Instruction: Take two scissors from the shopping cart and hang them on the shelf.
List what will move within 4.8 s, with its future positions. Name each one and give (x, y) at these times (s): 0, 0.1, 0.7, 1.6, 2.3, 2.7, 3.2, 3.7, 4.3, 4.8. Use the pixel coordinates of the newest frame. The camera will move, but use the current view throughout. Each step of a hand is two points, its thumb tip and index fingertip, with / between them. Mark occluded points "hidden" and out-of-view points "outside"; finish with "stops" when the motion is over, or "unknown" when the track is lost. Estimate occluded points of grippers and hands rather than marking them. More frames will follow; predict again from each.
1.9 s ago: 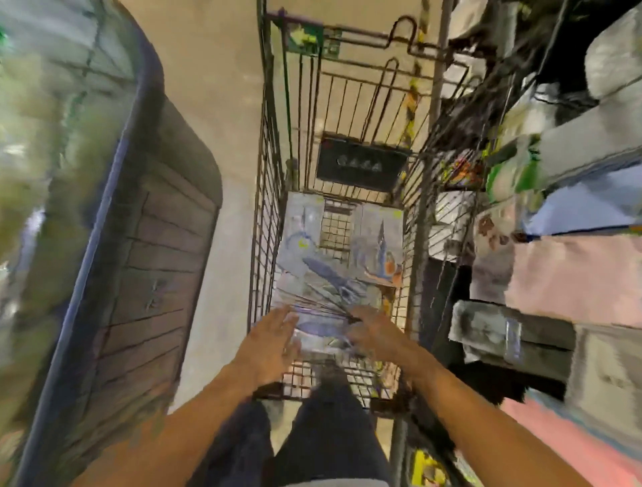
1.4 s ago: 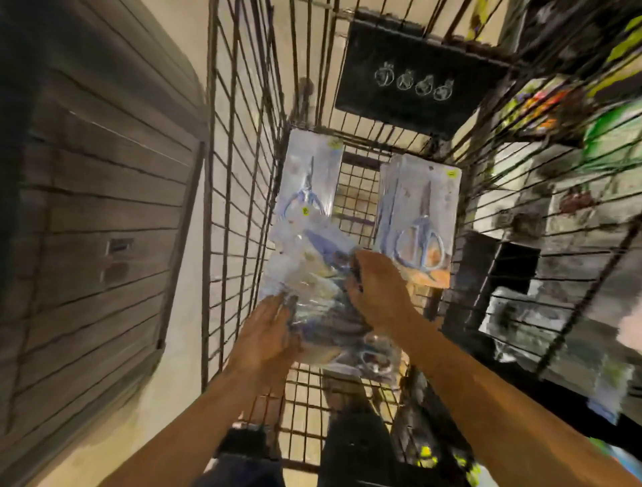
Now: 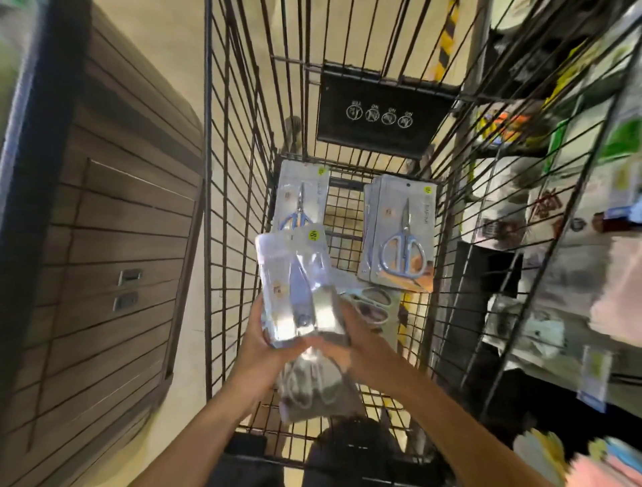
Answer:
packaged dark blue kitchen scissors: (302, 319) (293, 318) (285, 315) (268, 312) hidden hidden hidden hidden hidden hidden
packaged light blue kitchen scissors: (353, 299) (353, 299) (340, 314) (407, 343) hidden hidden hidden hidden hidden hidden
left hand: (319, 347)/(285, 292) (311, 342)/(278, 291) (299, 336)/(268, 284) (283, 353)/(216, 237) unknown
right hand: (317, 335)/(312, 300) (333, 313)/(326, 307) (337, 332)/(347, 310) (380, 370)/(441, 281) unknown

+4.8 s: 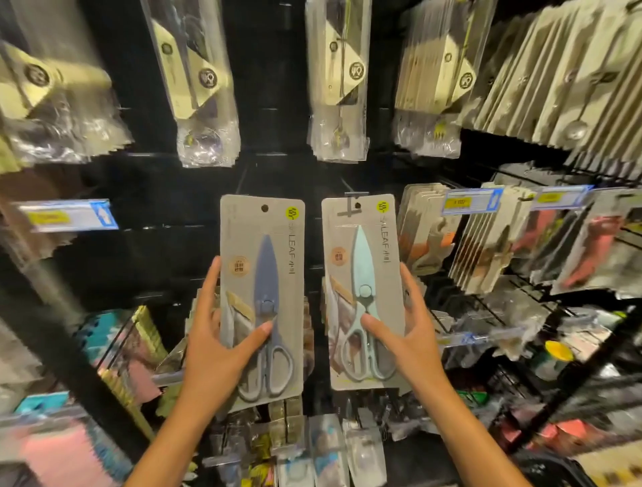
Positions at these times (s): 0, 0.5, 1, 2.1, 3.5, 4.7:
packaged dark blue kitchen scissors: (263, 301) (275, 289) (273, 281) (272, 243) (350, 282) (341, 243)
packaged light blue kitchen scissors: (364, 291) (362, 283) (349, 273) (331, 183) stops
left hand: (273, 325)/(221, 258) (284, 314)/(233, 250) (281, 306)/(229, 242) (280, 270)/(226, 208) (349, 310)/(311, 239) (344, 267)/(313, 216)
right hand: (365, 318)/(399, 265) (361, 313)/(392, 263) (347, 298)/(380, 253) (333, 257)/(360, 227) (385, 293)/(385, 252) (339, 265)/(360, 218)

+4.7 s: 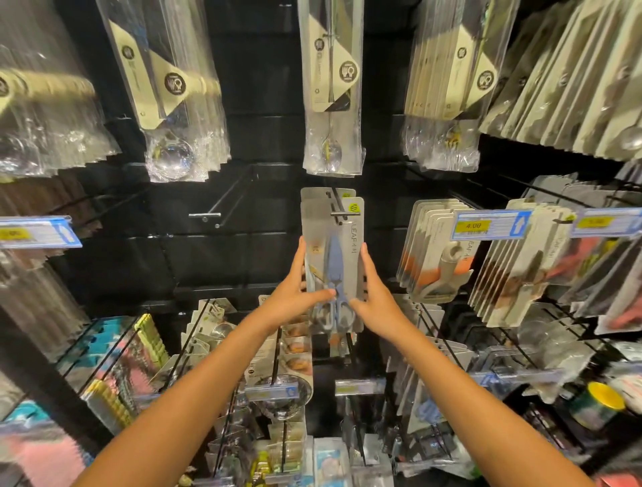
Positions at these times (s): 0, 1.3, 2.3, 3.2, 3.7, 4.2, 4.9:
left hand: (337, 293)/(307, 234) outside unknown
right hand: (332, 291)/(357, 239) outside outside outside outside outside outside

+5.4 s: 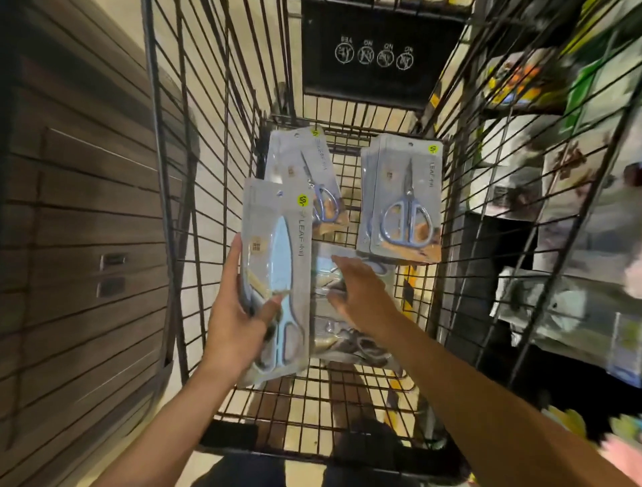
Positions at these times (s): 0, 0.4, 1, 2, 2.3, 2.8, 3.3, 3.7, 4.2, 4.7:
packaged light blue kitchen scissors: (336, 271) (331, 273) (332, 297) hidden hidden hidden hidden hidden hidden hidden
right hand: (330, 295)/(334, 258) (339, 289)/(344, 257) (323, 321)/(345, 270) unknown

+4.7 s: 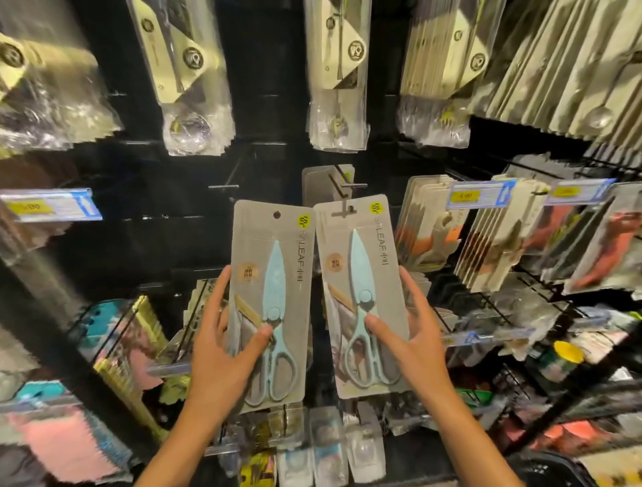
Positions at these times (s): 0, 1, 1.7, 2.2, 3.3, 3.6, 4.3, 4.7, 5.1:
packaged light blue kitchen scissors: (272, 306) (270, 295) (272, 285) (271, 279) (320, 286) (340, 279) (343, 274) (338, 248) (336, 235)
packaged light blue kitchen scissors: (362, 296) (361, 277) (349, 256) (336, 236) (340, 178) (340, 178) (340, 178) (340, 178) hidden
left hand: (272, 328)/(229, 268) (271, 317)/(226, 262) (274, 306)/(227, 251) (275, 299)/(228, 244) (317, 315)/(279, 249) (335, 306)/(298, 237) (341, 293)/(306, 232) (339, 270)/(307, 215) (335, 259)/(305, 208)
right hand: (371, 322)/(399, 272) (367, 306)/(394, 258) (352, 278)/(384, 238) (335, 254)/(367, 221) (350, 291)/(360, 244) (369, 280)/(379, 239) (372, 273)/(379, 237) (342, 265)/(369, 216) (334, 254)/(362, 205)

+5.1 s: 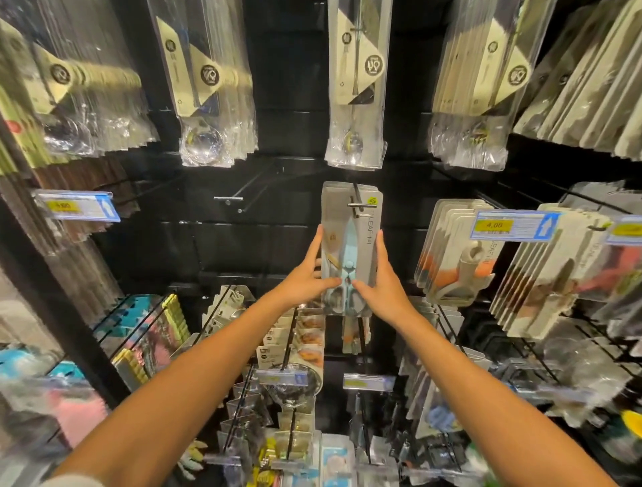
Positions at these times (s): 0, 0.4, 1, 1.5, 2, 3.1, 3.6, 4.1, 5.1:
left hand: (347, 281)/(321, 225) (289, 344)/(287, 298) outside outside outside outside outside outside outside
right hand: (347, 276)/(382, 227) (334, 336)/(341, 296) outside outside outside outside outside outside outside

